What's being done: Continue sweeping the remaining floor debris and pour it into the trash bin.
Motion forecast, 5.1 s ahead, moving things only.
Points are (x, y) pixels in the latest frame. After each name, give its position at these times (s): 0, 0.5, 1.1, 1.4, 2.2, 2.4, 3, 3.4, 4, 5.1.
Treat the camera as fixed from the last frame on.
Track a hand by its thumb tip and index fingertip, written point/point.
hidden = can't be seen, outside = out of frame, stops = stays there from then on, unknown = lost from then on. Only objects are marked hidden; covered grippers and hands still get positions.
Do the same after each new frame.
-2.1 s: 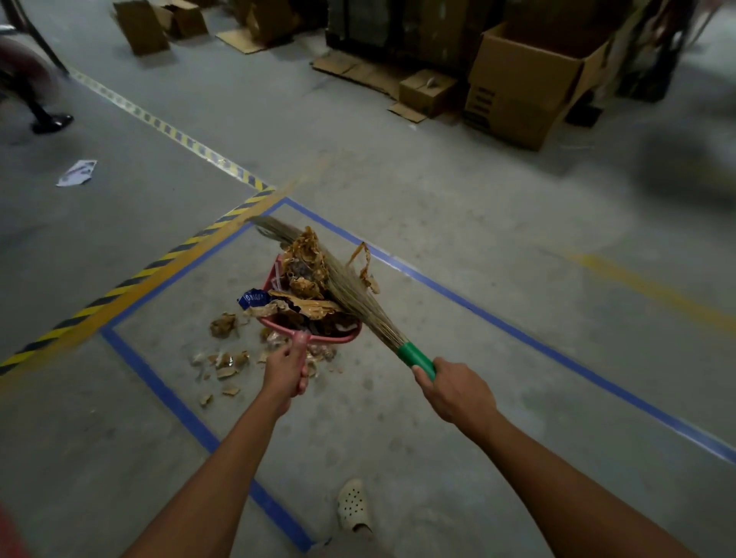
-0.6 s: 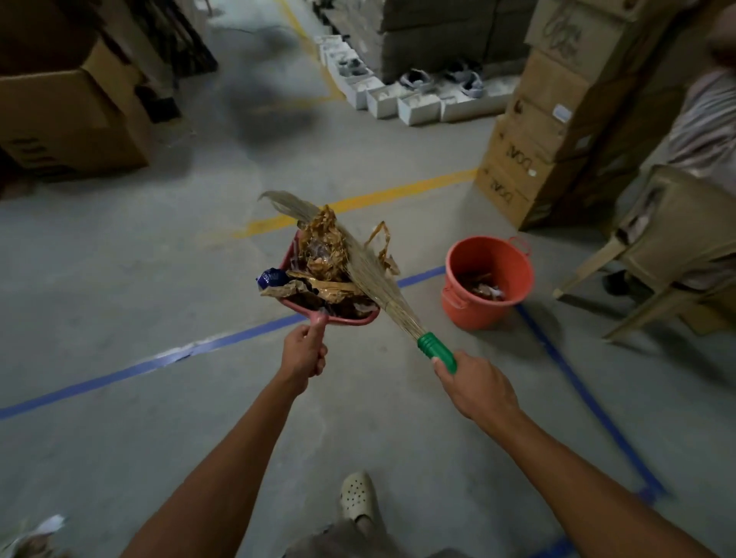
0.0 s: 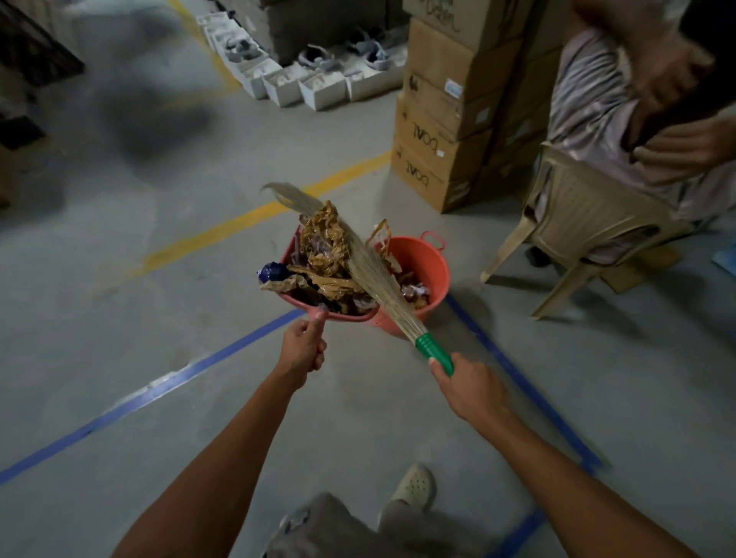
pink plastic dustpan: (327, 285) (402, 250) (404, 245) (398, 243) (398, 251) (375, 262) (203, 386) outside outside outside
grass broom with green handle: (399, 311) (460, 270) (463, 255) (474, 246) (469, 246) (442, 245) (269, 330) (90, 482) outside outside
bunch of brown scraps with blue wrapper: (322, 265) (381, 254) (394, 267) (401, 280) (407, 294) (407, 294) (407, 294) (407, 294) hidden hidden
left hand: (326, 309)/(323, 331) (398, 263)/(394, 282) (408, 255)/(407, 256) (419, 258)/(415, 260) (401, 260)/(403, 274) (380, 273)/(381, 288) (227, 405)/(243, 423) outside outside outside
right hand: (435, 357)/(451, 371) (490, 304)/(502, 318) (488, 270)/(501, 284) (496, 264)/(511, 272) (501, 264)/(515, 274) (471, 261)/(483, 273) (324, 339)/(343, 339) (171, 465)/(206, 446) outside/(22, 550) outside

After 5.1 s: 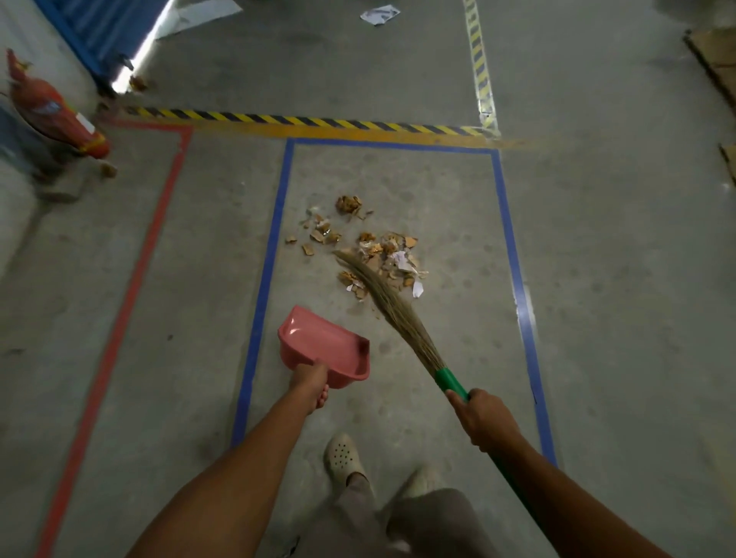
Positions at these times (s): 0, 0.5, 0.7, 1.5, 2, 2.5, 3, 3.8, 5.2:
pink plastic dustpan: (324, 347) (336, 303) (333, 278) (284, 259) (299, 250) (308, 232) (314, 224) (314, 225) (306, 246)
grass broom with green handle: (423, 345) (416, 298) (406, 281) (315, 260) (341, 256) (362, 226) (369, 217) (367, 207) (385, 240)
left hand: (321, 368)/(328, 381) (343, 319)/(351, 333) (334, 293)/(339, 308) (281, 274)/(282, 282) (291, 260)/(291, 269) (297, 239)/(296, 249) (298, 226)/(294, 233) (297, 223)/(293, 229) (284, 246)/(283, 257)
right hand: (446, 390)/(463, 410) (437, 327)/(451, 341) (424, 300)/(438, 314) (326, 274)/(333, 286) (346, 269)/(350, 286) (368, 241)/(370, 253) (383, 228)/(391, 228) (378, 217)/(386, 218) (408, 247)/(409, 244)

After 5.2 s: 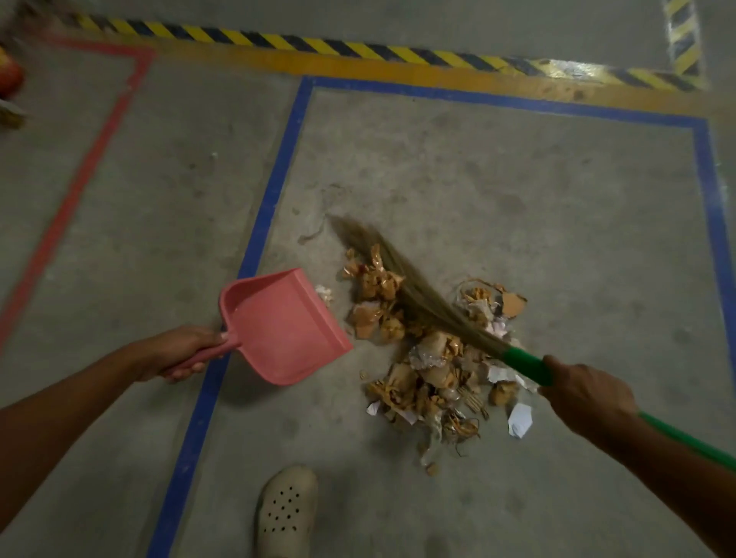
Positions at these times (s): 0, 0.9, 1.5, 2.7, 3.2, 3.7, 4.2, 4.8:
pink plastic dustpan: (283, 327) (223, 374) (308, 423) (413, 316) (417, 324) (433, 350) (438, 422) (346, 458)
grass broom with green handle: (474, 336) (319, 393) (478, 473) (521, 386) (512, 411) (563, 478) (632, 556) (589, 489)
heap of cardboard and paper scraps: (435, 357) (416, 371) (498, 388) (458, 366) (444, 327) (465, 353) (474, 427) (366, 462)
left hand: (224, 333)/(224, 354) (155, 394)/(147, 423) (247, 444)/(237, 475) (394, 323)/(373, 334) (406, 338)/(387, 357) (422, 377)/(396, 402) (417, 471)/(396, 501) (316, 524)/(297, 547)
right hand: (540, 380)/(541, 364) (346, 463)/(359, 465) outside (550, 446)/(567, 454) (539, 471)/(554, 471) outside outside outside

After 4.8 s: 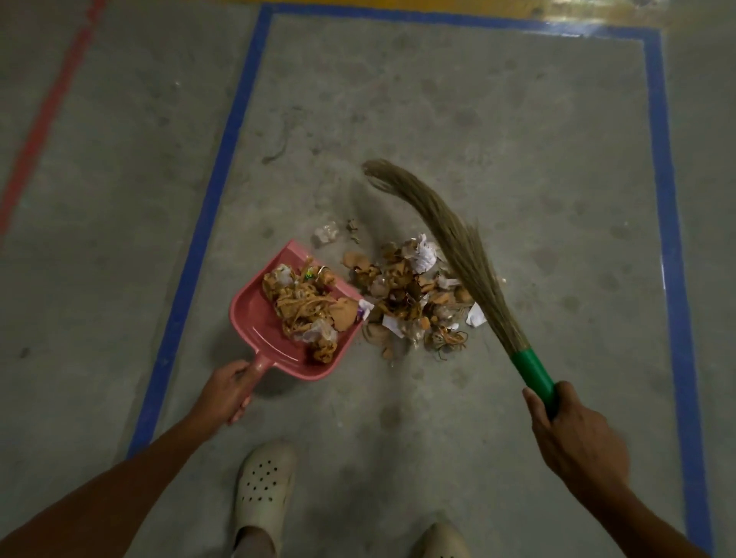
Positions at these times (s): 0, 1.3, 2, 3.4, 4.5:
pink plastic dustpan: (294, 315) (329, 301) (336, 282) hidden hidden
grass broom with green handle: (497, 313) (436, 351) (579, 437) hidden hidden
heap of cardboard and paper scraps: (308, 308) (350, 301) (375, 281) hidden hidden
left hand: (265, 359)/(253, 387) (315, 327)/(307, 353) (311, 367)/(276, 414) unknown
right hand: (528, 389)/(556, 409) (464, 419)/(483, 429) outside unknown

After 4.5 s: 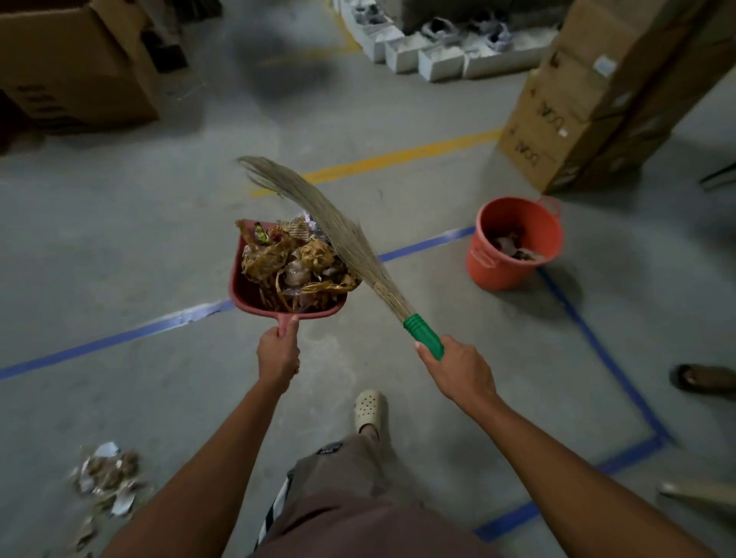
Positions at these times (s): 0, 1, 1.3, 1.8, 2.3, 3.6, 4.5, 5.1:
pink plastic dustpan: (287, 276) (519, 172) (555, 170) (555, 172) (531, 179) (559, 172) (426, 421) (311, 535)
grass broom with green handle: (385, 288) (598, 206) (631, 199) (621, 188) (612, 196) (614, 171) (460, 325) (321, 398)
heap of cardboard and paper scraps: (294, 267) (469, 203) (501, 208) (508, 220) (511, 243) (516, 240) (516, 240) hidden
left hand: (295, 316)/(294, 341) (515, 205)/(506, 221) (549, 197)/(540, 214) (553, 188)/(545, 203) (547, 200)/(538, 207) (577, 206)/(579, 216) (466, 434)/(486, 446) (362, 521)/(383, 521)
right hand: (418, 343)/(439, 357) (618, 249)/(629, 267) (651, 237)/(658, 258) (643, 215)/(651, 231) (634, 218)/(644, 226) (653, 198)/(653, 206) (518, 329)/(521, 323) (385, 378)/(390, 361)

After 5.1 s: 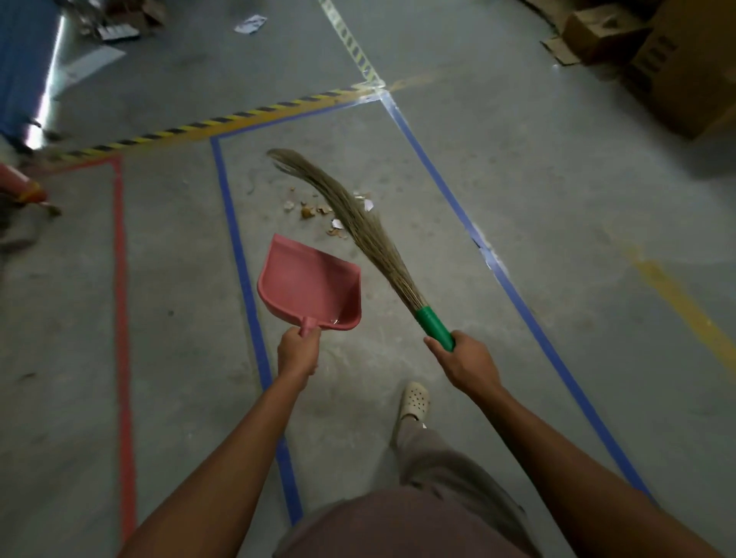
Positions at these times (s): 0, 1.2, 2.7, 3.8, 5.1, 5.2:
pink plastic dustpan: (311, 284) (290, 199) (334, 212) (293, 208) (297, 220) (292, 217)
grass broom with green handle: (401, 280) (345, 176) (373, 186) (333, 189) (329, 187) (326, 187)
small bunch of paper and wrapper scraps: (330, 214) (330, 214) (338, 202) (290, 204) (279, 187) (278, 185)
left hand: (315, 324)/(314, 342) (303, 214)/(305, 223) (336, 226)/(336, 229) (293, 221)/(294, 227) (303, 230)/(310, 235) (298, 227)/(304, 233)
right hand: (424, 338)/(441, 349) (362, 189)/(375, 202) (383, 198)/(389, 209) (344, 200)/(351, 208) (346, 192)/(356, 197) (343, 193)/(353, 198)

